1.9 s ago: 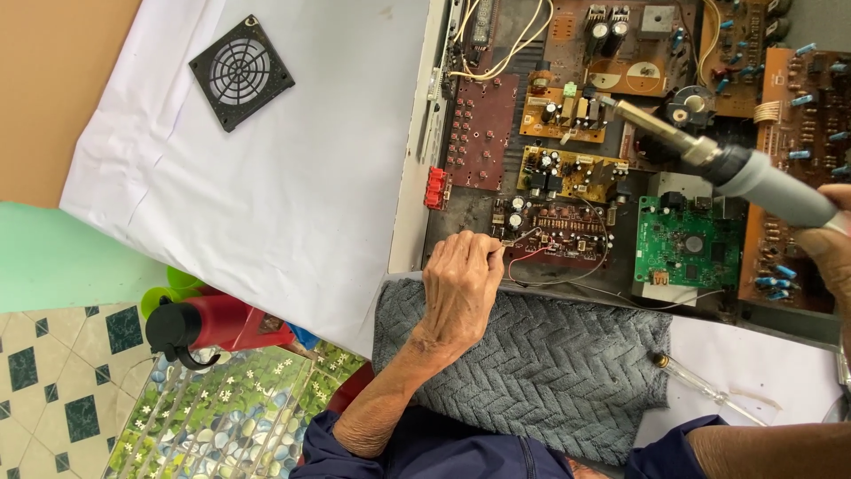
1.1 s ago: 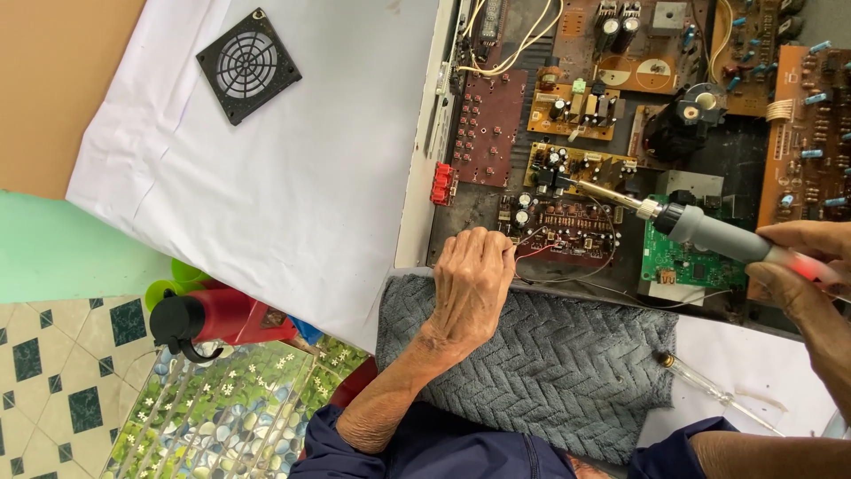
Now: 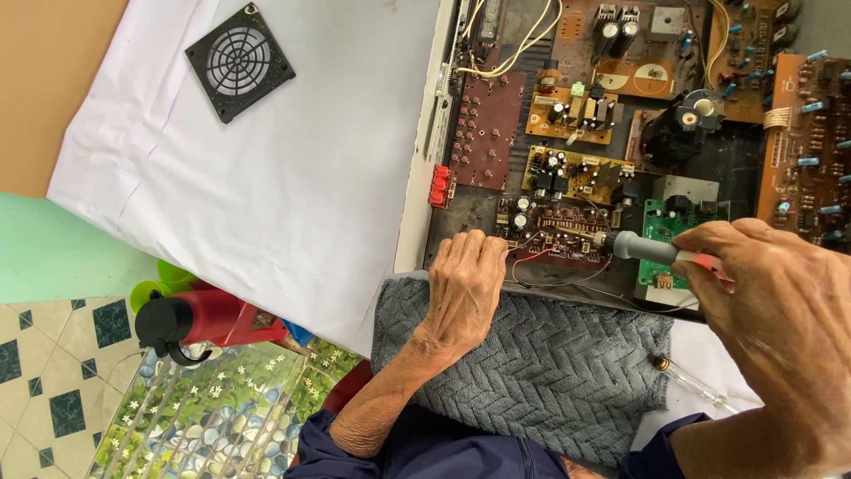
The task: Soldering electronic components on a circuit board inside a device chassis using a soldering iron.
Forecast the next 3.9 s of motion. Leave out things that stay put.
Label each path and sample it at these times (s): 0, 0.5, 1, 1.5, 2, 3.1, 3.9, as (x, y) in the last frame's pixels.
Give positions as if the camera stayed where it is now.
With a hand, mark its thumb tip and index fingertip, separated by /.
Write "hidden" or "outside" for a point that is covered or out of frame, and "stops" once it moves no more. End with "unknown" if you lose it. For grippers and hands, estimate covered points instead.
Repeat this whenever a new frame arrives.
grey and white soldering iron: (654, 250) (652, 247) (709, 203) (710, 185) (702, 156) (715, 161) (754, 111)
left hand: (494, 243)/(497, 258) (488, 246)/(499, 263) (500, 248)/(503, 251) (584, 270)/(594, 246) (699, 178)/(713, 161) (706, 185)/(716, 154) (746, 135)/(756, 114)
right hand: (674, 262)/(683, 245) (664, 256)/(680, 253) (757, 224)/(758, 222) (751, 215)/(764, 210) (804, 206)/(839, 189) (816, 239)/outside (819, 253)/(811, 240)

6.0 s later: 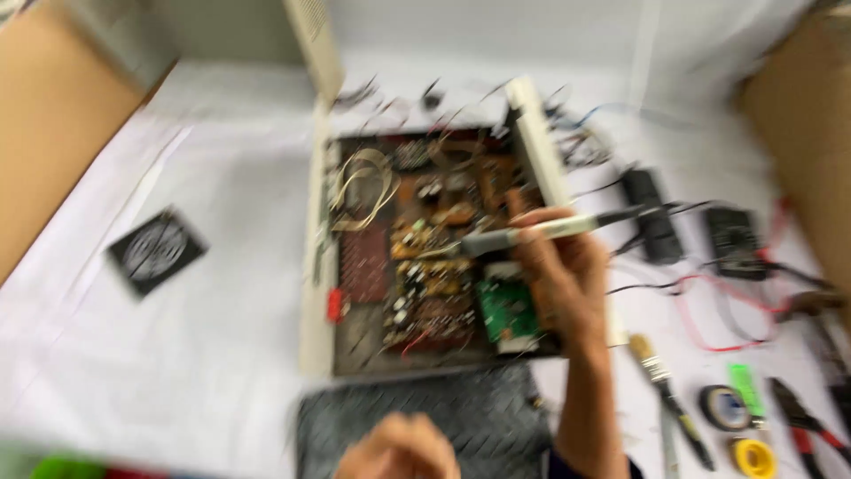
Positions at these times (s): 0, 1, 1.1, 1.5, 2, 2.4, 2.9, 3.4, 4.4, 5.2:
grey and white soldering iron: (495, 239) (466, 274) (455, 279) (444, 285) (442, 287) (443, 289) (440, 291) (441, 292) (444, 287) (434, 296)
right hand: (523, 233)/(520, 230) (473, 253)/(479, 259) (462, 261)/(467, 266) (448, 275)/(455, 277) (450, 278)/(455, 276) (451, 282)/(455, 275) (448, 285)/(452, 278) (450, 286)/(456, 280) (453, 274)/(459, 272) (438, 288)/(448, 288)

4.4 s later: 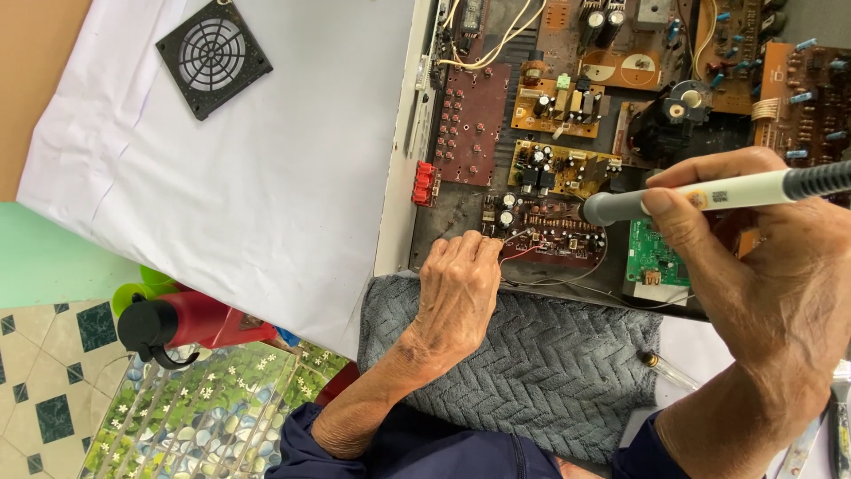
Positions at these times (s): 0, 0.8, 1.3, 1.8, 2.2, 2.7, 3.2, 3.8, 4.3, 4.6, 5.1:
grey and white soldering iron: (622, 206) (593, 212) (586, 208) (580, 208) (580, 206) (591, 206) (581, 207) stops
right hand: (652, 191)/(661, 187) (607, 203)/(620, 204) (601, 195)/(612, 207) (593, 198)/(598, 193) (594, 197)/(600, 194) (603, 193)/(614, 195) (593, 198)/(602, 194) (598, 195)/(615, 199) (595, 187)/(615, 205) (598, 190)/(615, 197) (595, 186)/(612, 199)

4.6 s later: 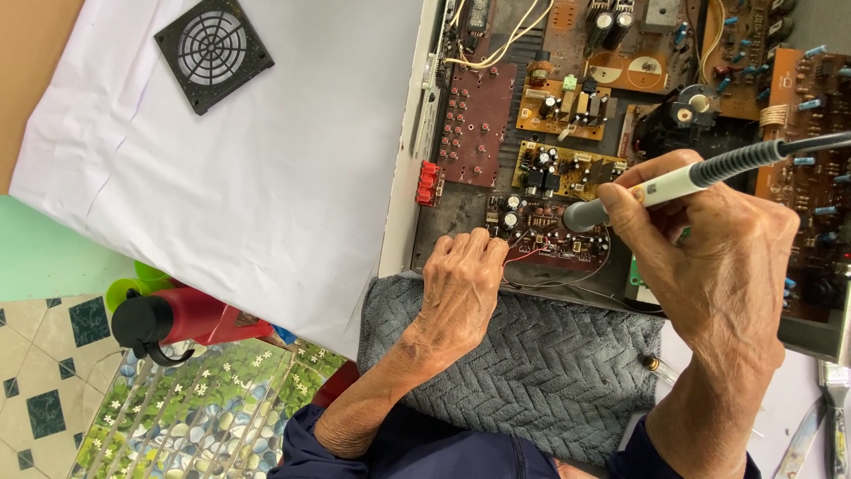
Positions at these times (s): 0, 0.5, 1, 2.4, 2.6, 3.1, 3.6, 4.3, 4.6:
left hand: (481, 255)/(495, 263) (480, 255)/(495, 264) (499, 251)/(498, 257) (475, 249)/(492, 256) (479, 246)/(493, 257) (479, 251)/(497, 258) (474, 259)/(497, 261) (480, 257)/(500, 257) (485, 254)/(500, 257)

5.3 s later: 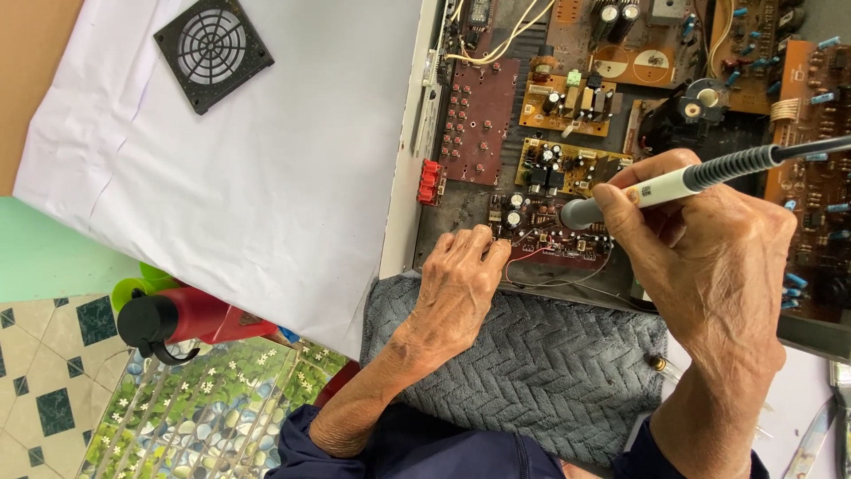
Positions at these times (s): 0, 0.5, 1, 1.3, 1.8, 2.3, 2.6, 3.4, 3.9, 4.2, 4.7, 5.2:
grey and white soldering iron: (590, 210) (590, 208) (600, 208) (600, 208) (613, 208) (619, 211) (617, 210) (610, 210) (607, 212) (608, 211) (610, 212) (603, 215)
left hand: (485, 254)/(498, 257) (474, 252)/(499, 247) (476, 249)/(496, 252) (492, 246)/(491, 254) (479, 248)/(479, 258) (496, 254)/(493, 256) (487, 241)/(488, 251) (486, 244)/(489, 261) (488, 247)/(491, 263) (495, 242)/(497, 253) (492, 242)/(494, 257) (480, 245)/(488, 263)
right hand: (605, 190)/(620, 197) (604, 186)/(617, 201) (613, 188)/(631, 199) (615, 188)/(631, 196) (631, 187)/(645, 195) (640, 187)/(646, 211) (639, 186)/(645, 207) (631, 192)/(641, 206) (626, 194)/(638, 213) (628, 190)/(639, 210) (625, 191)/(637, 202) (617, 195)/(629, 202)

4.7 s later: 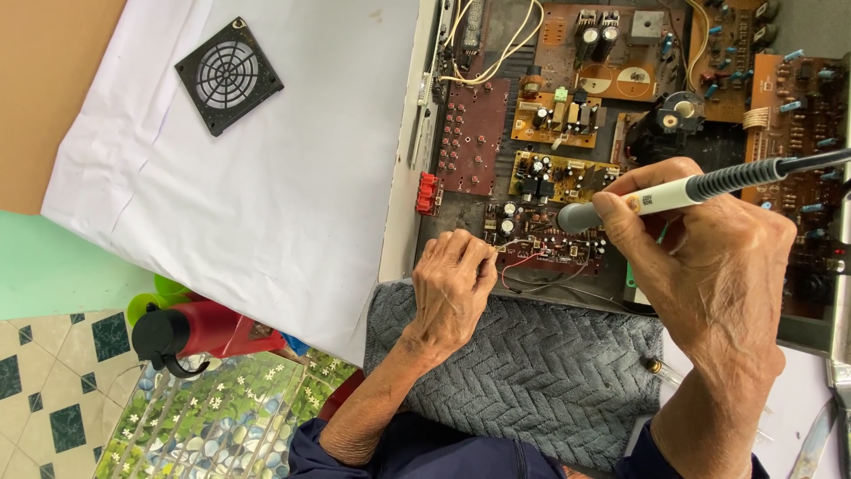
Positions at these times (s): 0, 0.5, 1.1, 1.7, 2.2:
left hand: (486, 248)/(488, 262) (475, 251)/(482, 268) (470, 256)/(477, 271) (485, 256)/(491, 255) (474, 260)/(487, 263)

